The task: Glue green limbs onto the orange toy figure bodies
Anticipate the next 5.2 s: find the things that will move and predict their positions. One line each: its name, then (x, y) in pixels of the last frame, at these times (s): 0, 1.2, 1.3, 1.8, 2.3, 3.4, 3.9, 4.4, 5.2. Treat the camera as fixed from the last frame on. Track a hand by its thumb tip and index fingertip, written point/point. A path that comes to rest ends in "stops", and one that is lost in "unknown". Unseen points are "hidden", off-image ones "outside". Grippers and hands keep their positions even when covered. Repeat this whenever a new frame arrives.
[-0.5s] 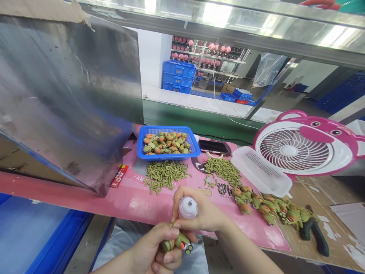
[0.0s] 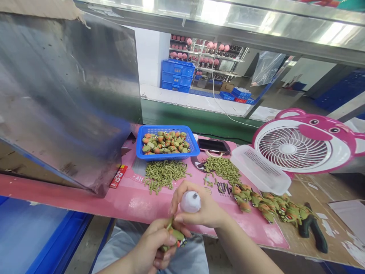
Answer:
white glue bottle: (190, 202) (205, 219) (205, 220) (204, 224) (206, 221) (207, 222) (204, 221) (205, 221) (208, 218)
green and orange toy figure: (175, 237) (175, 223) (175, 224) (175, 225) (176, 222) (179, 222) (177, 232) (179, 232) (183, 223)
small green toy limb: (169, 225) (169, 214) (169, 213) (169, 216) (172, 213) (174, 214) (170, 226) (171, 227) (177, 212)
left hand: (177, 240)/(188, 237) (168, 235)/(170, 212) (169, 232)/(172, 213) (166, 229)/(176, 214) (174, 239)/(175, 207) (179, 234)/(179, 211) (176, 211)/(178, 218) (175, 213)/(175, 222) (173, 220)/(173, 211)
right hand: (176, 224)/(181, 204) (183, 227)/(194, 213) (182, 228)/(194, 214) (182, 231)/(193, 217) (184, 227)/(195, 215) (188, 227)/(197, 215) (186, 235)/(193, 217) (187, 236)/(194, 217) (189, 225)/(197, 213)

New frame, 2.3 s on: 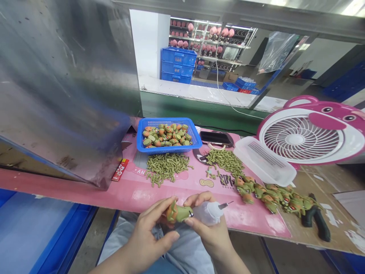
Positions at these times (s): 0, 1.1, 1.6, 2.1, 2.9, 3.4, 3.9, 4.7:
white glue bottle: (208, 213) (210, 213) (206, 213) (207, 213) (210, 210) (266, 239) (261, 213) (194, 180)
green and orange toy figure: (179, 214) (181, 214) (179, 223) (181, 223) (185, 214) (215, 196) (235, 193) (233, 191)
small green toy limb: (173, 205) (176, 206) (172, 218) (173, 219) (179, 204) hidden hidden hidden
left hand: (176, 230)/(177, 199) (181, 225)/(181, 203) (178, 203)/(180, 210) (177, 205)/(177, 214) (175, 211)/(175, 203) (214, 203)/(214, 198) (231, 205)/(232, 183) (200, 184)/(189, 175)
right hand: (186, 219)/(197, 207) (190, 219)/(200, 207) (188, 226)/(195, 209) (190, 227)/(196, 208) (191, 216)/(200, 205) (247, 223)/(254, 226) (253, 210)/(256, 201) (225, 190)/(233, 176)

